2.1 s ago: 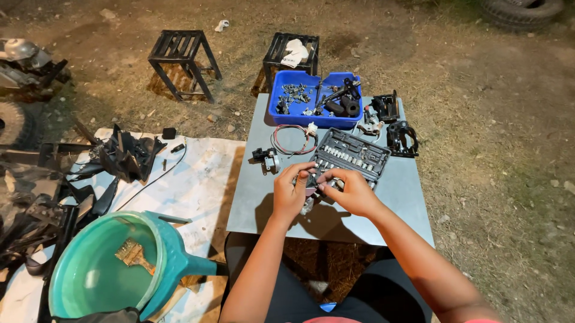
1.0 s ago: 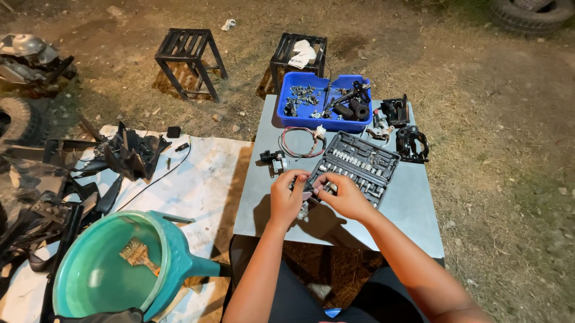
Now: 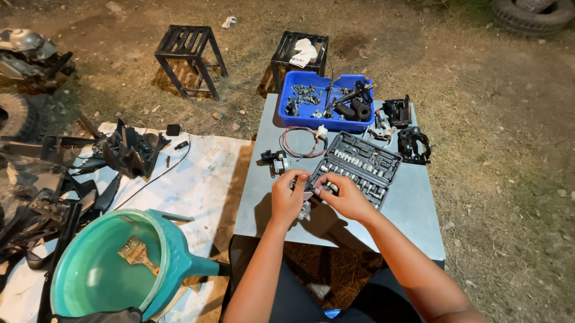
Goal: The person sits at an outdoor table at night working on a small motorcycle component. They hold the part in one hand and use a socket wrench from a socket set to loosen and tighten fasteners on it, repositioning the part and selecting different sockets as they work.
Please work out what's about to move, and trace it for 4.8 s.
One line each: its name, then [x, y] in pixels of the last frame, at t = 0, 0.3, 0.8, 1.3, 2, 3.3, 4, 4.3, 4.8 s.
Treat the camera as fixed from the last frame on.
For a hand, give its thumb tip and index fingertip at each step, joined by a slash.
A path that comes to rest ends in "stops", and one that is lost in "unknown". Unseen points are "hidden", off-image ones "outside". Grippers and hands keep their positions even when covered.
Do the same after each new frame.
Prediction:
black and metal motorcycle component: [305, 196] [306, 197] [310, 197] [364, 197] [423, 207] [347, 196] [302, 202] [266, 208] [253, 204]
ratchet socket wrench: [331, 188] [330, 189] [335, 189] [394, 194] [452, 209] [375, 190] [344, 180] hidden hidden
left hand: [308, 174]/[307, 175] [309, 174]/[308, 176] [314, 174]/[311, 176] [374, 173]/[370, 174] [439, 185]/[430, 185] [355, 172]/[349, 174] [295, 174]/[299, 179] [239, 185]/[252, 189] [225, 187]/[238, 189]
right hand: [315, 191]/[317, 190] [315, 191]/[320, 193] [320, 190]/[325, 195] [375, 191]/[377, 194] [431, 205]/[433, 204] [357, 188]/[362, 194] [325, 181]/[328, 181] [309, 180]/[316, 178] [292, 183]/[294, 174]

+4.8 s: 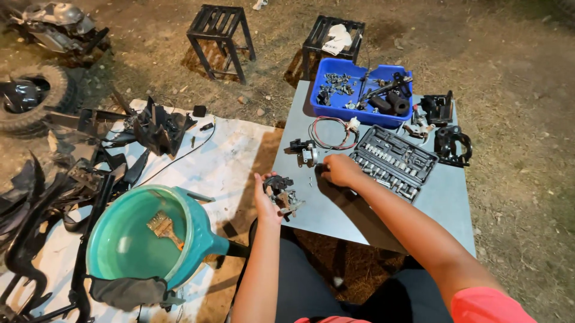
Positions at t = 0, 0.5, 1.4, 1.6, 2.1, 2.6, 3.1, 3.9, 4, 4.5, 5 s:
black and metal motorcycle component: [282, 195] [284, 196] [295, 201] [303, 202] [335, 205] [339, 204] [343, 203] [345, 199] [345, 200] [339, 198] [334, 194]
ratchet socket wrench: hidden hidden hidden [362, 178] [378, 211] [370, 206] [369, 207] [373, 201] [370, 197] [366, 192] [363, 188]
left hand: [255, 176]/[268, 178] [260, 175]/[271, 177] [285, 181]/[284, 179] [297, 187]/[294, 180] [337, 214]/[329, 186] [349, 214]/[334, 185] [354, 219]/[339, 192] [346, 205]/[335, 190] [345, 204]/[336, 191] [339, 203]/[330, 186] [333, 196]/[325, 182]
right hand: [323, 177]/[326, 168] [323, 154]/[325, 151] [334, 156]/[331, 157] [363, 164]/[347, 169] [372, 193]/[360, 182] [356, 210]/[352, 198] [355, 211]/[356, 200] [372, 194]/[366, 192] [368, 193]/[361, 189] [356, 191]/[352, 179] [355, 189]/[350, 177]

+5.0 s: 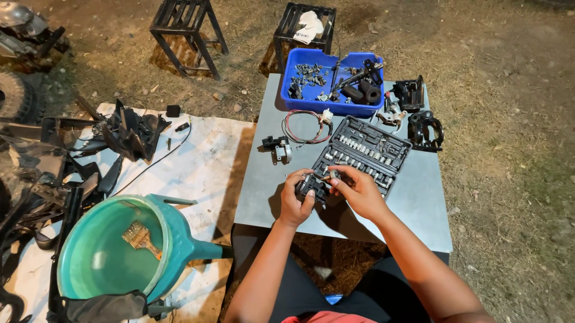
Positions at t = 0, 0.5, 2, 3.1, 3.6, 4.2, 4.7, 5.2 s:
ratchet socket wrench: [341, 180] [341, 178] [347, 198] hidden hidden [346, 177] [345, 183] [342, 185]
left hand: [312, 190]/[303, 177] [316, 193]/[302, 182] [296, 185]/[303, 166] [305, 186]/[304, 169] [306, 189]/[306, 171] [307, 191]/[305, 170] [307, 184]/[301, 163] [291, 176]/[294, 164]
right hand: [333, 182]/[328, 170] [331, 179]/[326, 168] [331, 201]/[337, 200] [314, 201]/[316, 184] [316, 193]/[319, 183] [330, 171]/[328, 174] [331, 179]/[337, 181] [328, 184]/[335, 182]

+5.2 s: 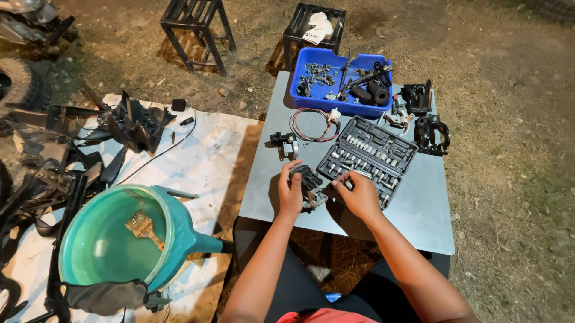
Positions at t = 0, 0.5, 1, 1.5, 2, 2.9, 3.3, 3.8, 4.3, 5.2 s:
black and metal motorcycle component: [308, 186] [289, 191] [291, 190] [294, 190] [308, 191] [313, 193] [311, 192] [309, 196] [306, 192] [304, 191]
ratchet socket wrench: [348, 185] [342, 189] [359, 207] [341, 193] [365, 198] [335, 201] [332, 203] [338, 205] [334, 183] [322, 184]
left hand: [298, 173]/[301, 162] [275, 176]/[284, 167] [277, 177]/[288, 169] [281, 175]/[289, 166] [301, 185]/[305, 171] [304, 187]/[298, 178] [302, 189]/[292, 182] [302, 189]/[296, 179] [311, 191]/[298, 179] [311, 194]/[302, 179]
right hand: [334, 183]/[341, 181] [327, 190]/[335, 185] [318, 191]/[322, 186] [327, 189]/[332, 181] [369, 175]/[351, 171] [316, 208]/[327, 190] [315, 208]/[325, 192] [337, 197]/[333, 198] [325, 186]/[323, 170] [314, 187]/[315, 169]

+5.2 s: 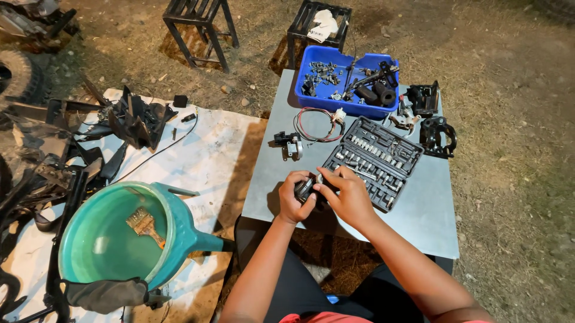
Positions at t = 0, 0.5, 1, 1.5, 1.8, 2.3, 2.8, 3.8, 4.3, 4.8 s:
ratchet socket wrench: [325, 184] [318, 185] [323, 181] [321, 183] [326, 187] [334, 193] [332, 189] [330, 191] [331, 194] [331, 196]
left hand: [314, 194]/[305, 178] [312, 192]/[301, 179] [313, 192]/[303, 179] [309, 190]/[309, 176] [311, 184]/[311, 178] [318, 191]/[315, 176] [318, 191]/[316, 178] [318, 191]/[317, 183] stops
right hand: [318, 187]/[319, 169] [322, 194]/[310, 178] [321, 189]/[317, 176] [324, 189]/[312, 177] [324, 187]/[308, 178] [324, 185]/[322, 170] [325, 194]/[322, 177] [324, 196]/[321, 178] [317, 194]/[321, 177] [326, 195]/[312, 185]

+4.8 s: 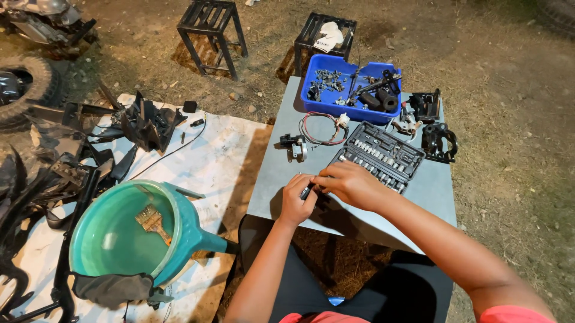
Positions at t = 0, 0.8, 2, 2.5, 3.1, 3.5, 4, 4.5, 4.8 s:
black and metal motorcycle component: [309, 192] [312, 190] [319, 190] [317, 190] [321, 192] [320, 192] [318, 189] [324, 191] [324, 191]
ratchet socket wrench: [331, 193] [332, 195] [338, 185] [336, 187] [337, 174] [337, 186] [332, 194] [338, 173] [332, 193]
left hand: [315, 187]/[316, 181] [317, 184]/[318, 179] [322, 182]/[325, 174] [318, 182]/[320, 174] [318, 182]/[321, 175] [318, 182]/[322, 174] [321, 183]/[325, 173] [321, 179]/[327, 170] [321, 185]/[331, 172]
right hand: [326, 192]/[313, 182] [320, 190]/[328, 177] [331, 188]/[331, 173] [339, 195]/[338, 183] [353, 177]/[339, 167] [350, 197]/[341, 184] [331, 212]/[332, 201] [350, 178]/[339, 167] [331, 214]/[333, 196]

